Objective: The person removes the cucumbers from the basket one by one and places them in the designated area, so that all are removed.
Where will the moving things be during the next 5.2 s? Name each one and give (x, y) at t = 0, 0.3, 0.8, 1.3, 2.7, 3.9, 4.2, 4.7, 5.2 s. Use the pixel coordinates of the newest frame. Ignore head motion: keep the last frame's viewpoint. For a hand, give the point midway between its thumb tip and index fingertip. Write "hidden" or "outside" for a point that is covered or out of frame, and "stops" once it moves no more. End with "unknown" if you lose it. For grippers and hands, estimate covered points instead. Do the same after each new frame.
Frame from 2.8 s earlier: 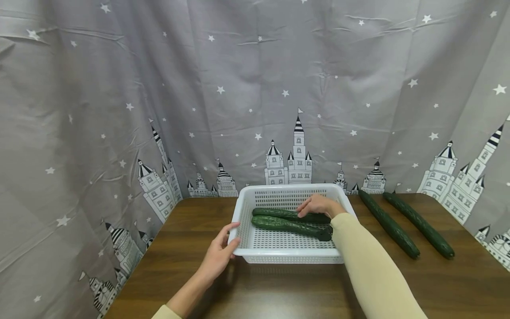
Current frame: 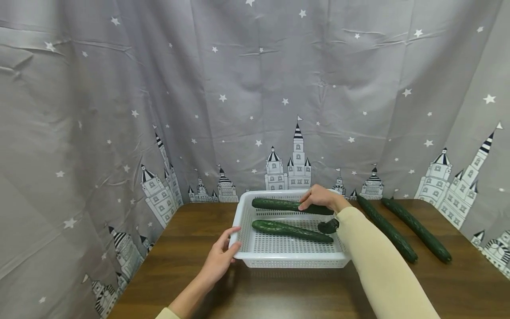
dark green cucumber: (292, 206) (296, 199) (312, 186) (338, 182) (385, 198) (391, 215) stops
right hand: (289, 205) (292, 197) (307, 186) (331, 182) (378, 201) (385, 219) stops

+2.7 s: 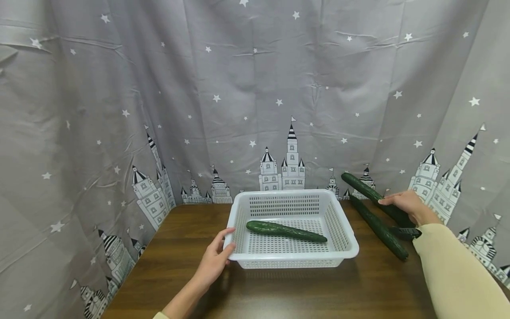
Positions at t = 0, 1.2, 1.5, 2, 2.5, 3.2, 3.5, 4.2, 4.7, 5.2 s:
dark green cucumber: (377, 198) (383, 214) (382, 217) stops
right hand: (371, 201) (377, 219) (376, 222) (377, 223) (376, 219) (357, 199) (344, 193) (317, 190) (296, 197) (284, 207)

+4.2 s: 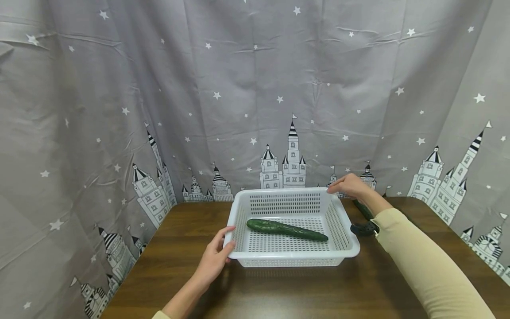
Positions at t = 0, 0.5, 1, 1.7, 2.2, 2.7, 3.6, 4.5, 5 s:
dark green cucumber: (287, 230) (287, 230) (287, 230) (287, 230) (286, 229) (287, 225) (287, 225) (287, 223) (290, 212)
right hand: (318, 189) (297, 196) (285, 206) (282, 225) (283, 229) (283, 225) (284, 224) (284, 222) (285, 211)

